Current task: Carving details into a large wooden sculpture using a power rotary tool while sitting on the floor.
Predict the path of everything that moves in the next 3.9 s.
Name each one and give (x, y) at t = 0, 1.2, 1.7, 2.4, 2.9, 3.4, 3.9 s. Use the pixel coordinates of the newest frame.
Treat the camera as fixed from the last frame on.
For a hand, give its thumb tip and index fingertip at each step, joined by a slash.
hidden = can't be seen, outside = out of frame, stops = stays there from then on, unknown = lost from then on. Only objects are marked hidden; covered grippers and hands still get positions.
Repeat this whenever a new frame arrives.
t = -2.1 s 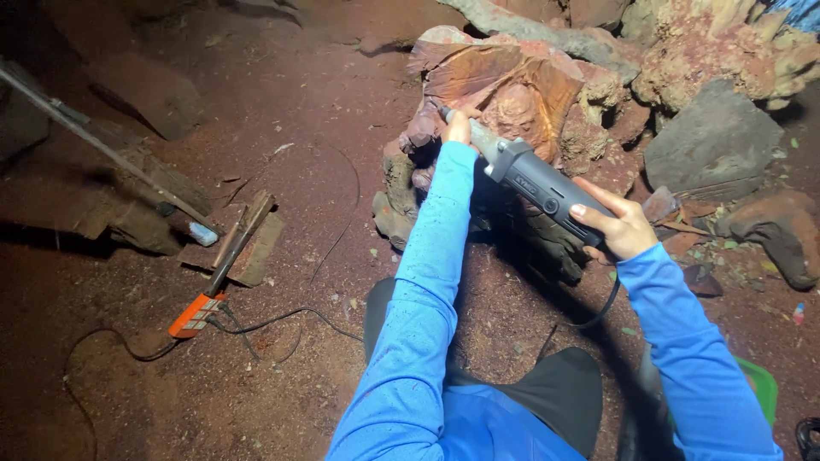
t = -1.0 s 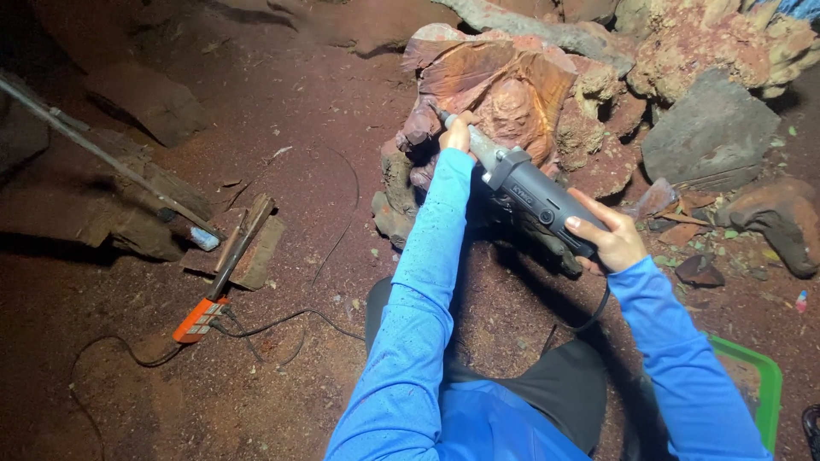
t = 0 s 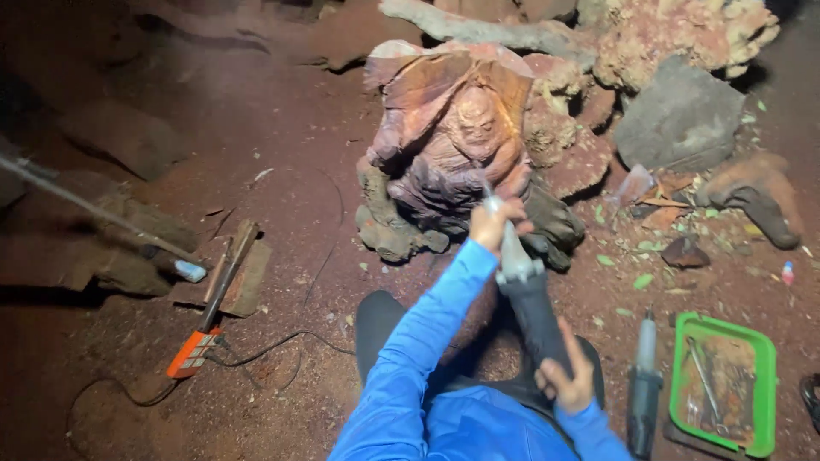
dark gray rotary grinder with silver neck: (528, 297) (486, 208) (486, 212) stops
left hand: (524, 213)/(518, 203) (450, 142)/(433, 152) (454, 147)/(428, 156) (452, 150)/(427, 157) (446, 147)/(428, 155) (449, 148)/(431, 156) (453, 156)/(423, 160)
right hand: (545, 361)/(564, 318) (524, 248)/(527, 216) (523, 253)/(528, 221) (523, 254)/(526, 223) (523, 254)/(526, 221) (528, 251)/(530, 218) (525, 255)/(527, 224)

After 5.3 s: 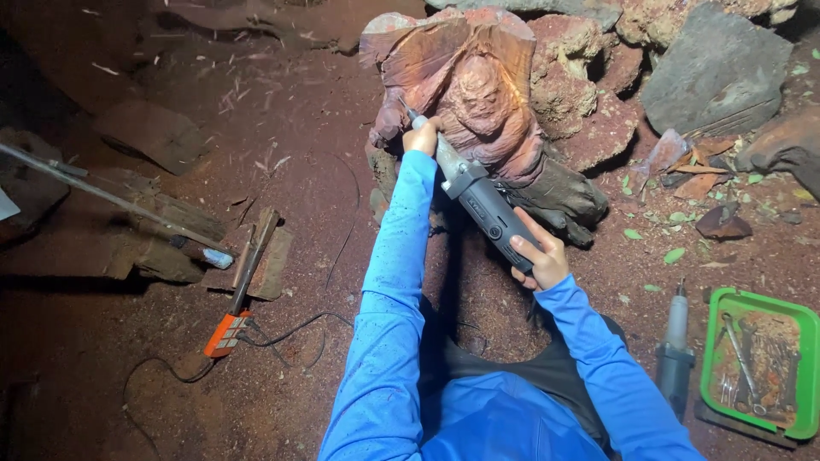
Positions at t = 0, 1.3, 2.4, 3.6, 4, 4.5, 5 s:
dark gray rotary grinder with silver neck: (478, 197) (463, 193) (478, 173) (475, 215) (474, 211) (475, 208) (483, 201)
left hand: (448, 127)/(433, 134) (450, 130)/(441, 140) (452, 114)/(451, 120) (450, 145)/(438, 149) (451, 143)/(439, 147) (449, 139)/(437, 144) (454, 135)/(440, 143)
right hand: (511, 237)/(518, 207) (490, 253)/(501, 214) (516, 220)/(521, 179) (513, 270)/(521, 231) (508, 273)/(518, 235) (509, 268)/(518, 228) (523, 258)/(531, 219)

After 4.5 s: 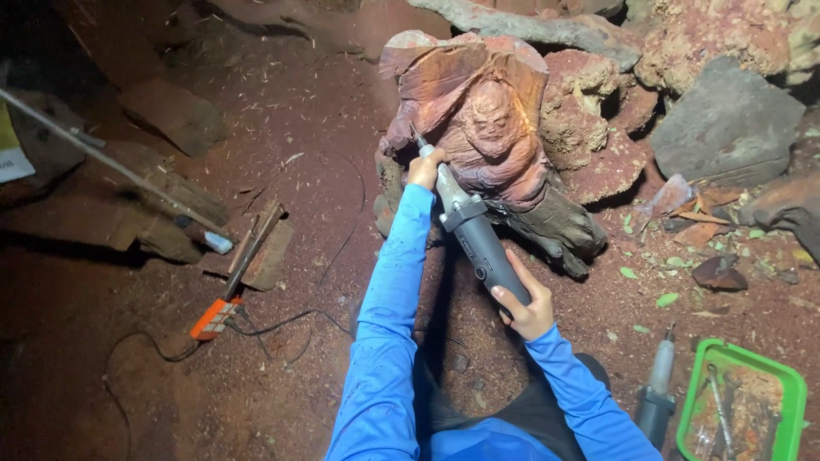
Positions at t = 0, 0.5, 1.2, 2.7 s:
right hand: (494, 289)/(508, 251) (509, 282)/(521, 245) (499, 284)/(511, 246) (511, 280)/(522, 241)

